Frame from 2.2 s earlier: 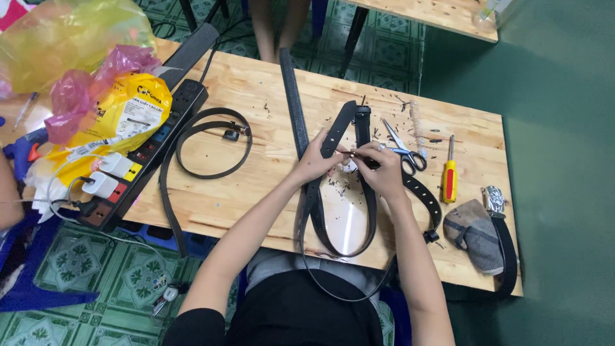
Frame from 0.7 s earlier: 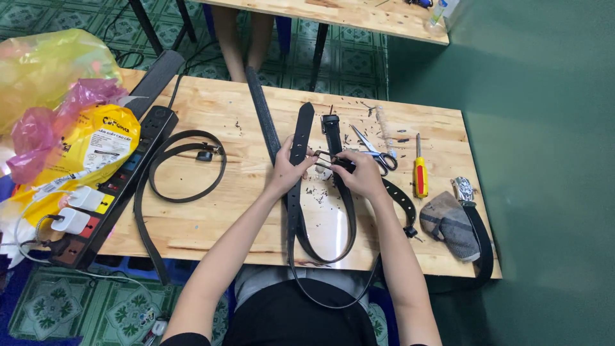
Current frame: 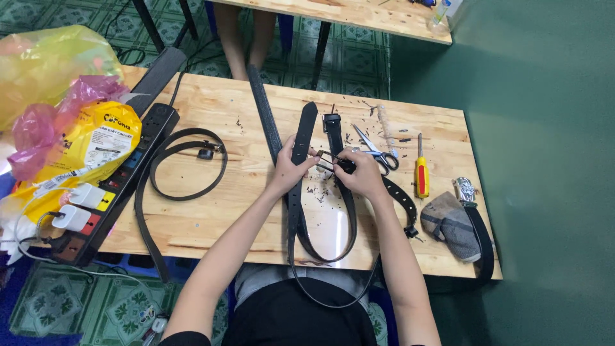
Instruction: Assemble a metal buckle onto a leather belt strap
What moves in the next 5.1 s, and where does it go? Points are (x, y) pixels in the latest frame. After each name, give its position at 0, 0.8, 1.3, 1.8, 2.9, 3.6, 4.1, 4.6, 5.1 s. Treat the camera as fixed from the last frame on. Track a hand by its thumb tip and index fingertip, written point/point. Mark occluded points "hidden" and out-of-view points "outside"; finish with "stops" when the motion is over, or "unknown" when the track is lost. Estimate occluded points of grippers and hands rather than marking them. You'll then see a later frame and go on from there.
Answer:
right hand: (334, 167)/(334, 163) (350, 166)/(340, 150) (331, 170)/(332, 163) (332, 166)/(336, 138) (335, 166)/(335, 145) (329, 167)/(329, 159) (328, 165)/(333, 168) (335, 162)/(339, 160) (336, 160)/(340, 161)

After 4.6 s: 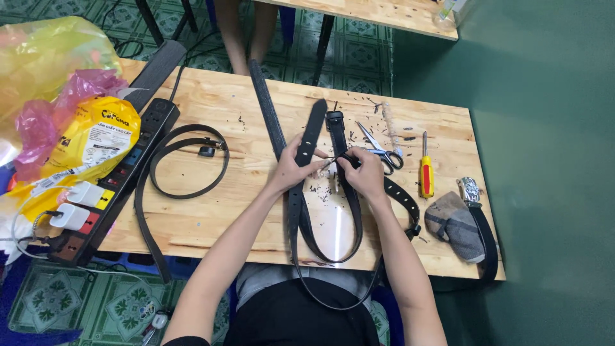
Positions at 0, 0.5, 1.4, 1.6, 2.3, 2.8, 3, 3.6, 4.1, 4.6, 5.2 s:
left hand: (323, 163)/(315, 132) (323, 159)/(318, 136) (316, 150)/(308, 130) (315, 149)/(307, 130) (316, 153)/(308, 131) (314, 150)/(311, 134) (329, 168)/(324, 146) (315, 152)/(310, 138) (325, 167)/(320, 147) (315, 154)/(307, 135) (321, 158)/(315, 135)
right hand: (339, 159)/(342, 158) (340, 158)/(344, 159) (325, 172)/(333, 174) (323, 172)/(331, 173) (334, 162)/(340, 162) (335, 161)/(340, 158) (345, 156)/(350, 153) (323, 172)/(328, 167) (343, 157)/(345, 154) (321, 171)/(326, 172) (341, 157)/(344, 157)

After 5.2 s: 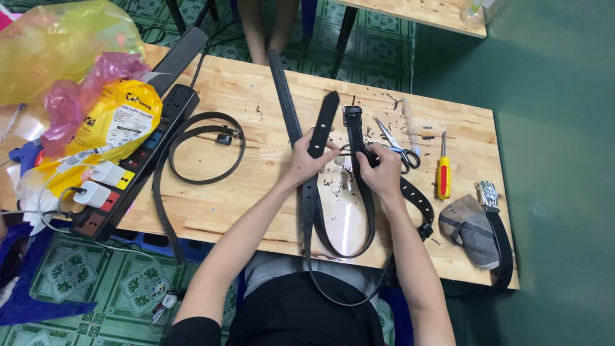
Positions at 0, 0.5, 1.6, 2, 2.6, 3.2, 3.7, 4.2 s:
left hand: (338, 153)/(333, 130) (332, 146)/(330, 125) (334, 155)/(337, 141) (332, 147)/(334, 137) (337, 154)/(336, 145) (334, 147)/(334, 137) (329, 151)/(333, 138) (348, 176)/(350, 155)
right hand: (359, 153)/(362, 153) (347, 158)/(351, 162) (357, 154)/(358, 156) (346, 164)/(351, 168) (356, 157)/(358, 156) (350, 160)/(355, 163) (352, 159)/(354, 163) (367, 148)/(364, 145)

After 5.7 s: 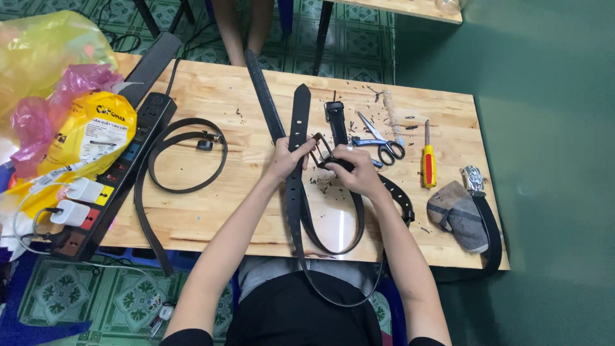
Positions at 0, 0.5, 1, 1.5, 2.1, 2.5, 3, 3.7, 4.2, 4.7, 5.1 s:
black leather belt with punched holes and metal buckle: (293, 191) (294, 194) (293, 191) (292, 194) (293, 191) (293, 194) (293, 203) (293, 208) (292, 193) (296, 205) (297, 210)
left hand: (314, 140)/(315, 145) (325, 157)/(323, 143) (312, 140)/(314, 140) (321, 149)/(319, 140) (311, 140)/(312, 135) (319, 145)/(319, 138) (328, 159)/(325, 159) (334, 171)/(335, 164) (313, 142)/(312, 153) (329, 162)/(328, 157) (329, 175)/(334, 166)
right hand: (324, 162)/(329, 162) (343, 148)/(343, 146) (329, 156)/(333, 156) (341, 148)/(343, 144) (331, 157)/(331, 155) (343, 149)/(344, 144) (346, 148)/(345, 145) (337, 151)/(339, 150) (327, 161)/(330, 164) (344, 150)/(343, 146) (342, 149)/(341, 147)

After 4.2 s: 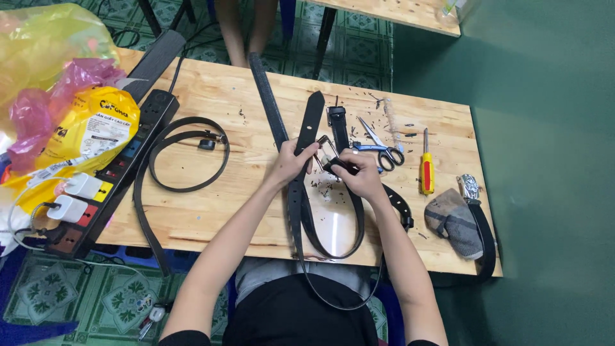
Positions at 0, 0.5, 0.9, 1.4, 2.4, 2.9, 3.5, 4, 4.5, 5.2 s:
black leather belt with punched holes and metal buckle: (295, 195) (299, 207) (300, 212) (301, 210) (300, 196) (300, 198) (295, 204) stops
left hand: (317, 145)/(316, 156) (333, 166)/(332, 161) (333, 178)/(339, 169) (330, 164)/(330, 155) (322, 147)/(322, 144) (316, 138)/(324, 146) (324, 155)/(327, 150) (326, 157)/(332, 146) (326, 156)/(329, 142) (322, 159)/(325, 136)
right hand: (331, 165)/(334, 167) (347, 154)/(346, 150) (345, 153)/(344, 152) (339, 158)/(341, 158) (333, 158)/(334, 155) (349, 147)/(350, 146) (357, 144)/(358, 145) (347, 148)/(353, 148) (349, 145)/(347, 139) (335, 155)/(335, 151)

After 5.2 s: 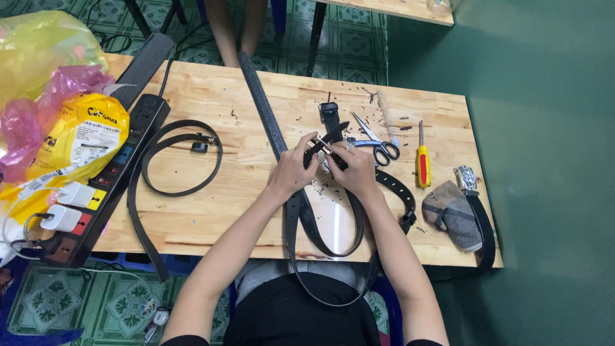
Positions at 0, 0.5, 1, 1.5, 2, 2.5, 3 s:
black leather belt with punched holes and metal buckle: (291, 207) (291, 207) (289, 211) (290, 212) (290, 214) (289, 215) (286, 222)
left hand: (315, 157)/(317, 134) (318, 156)/(310, 153) (314, 154)/(305, 150) (311, 155)/(312, 135) stops

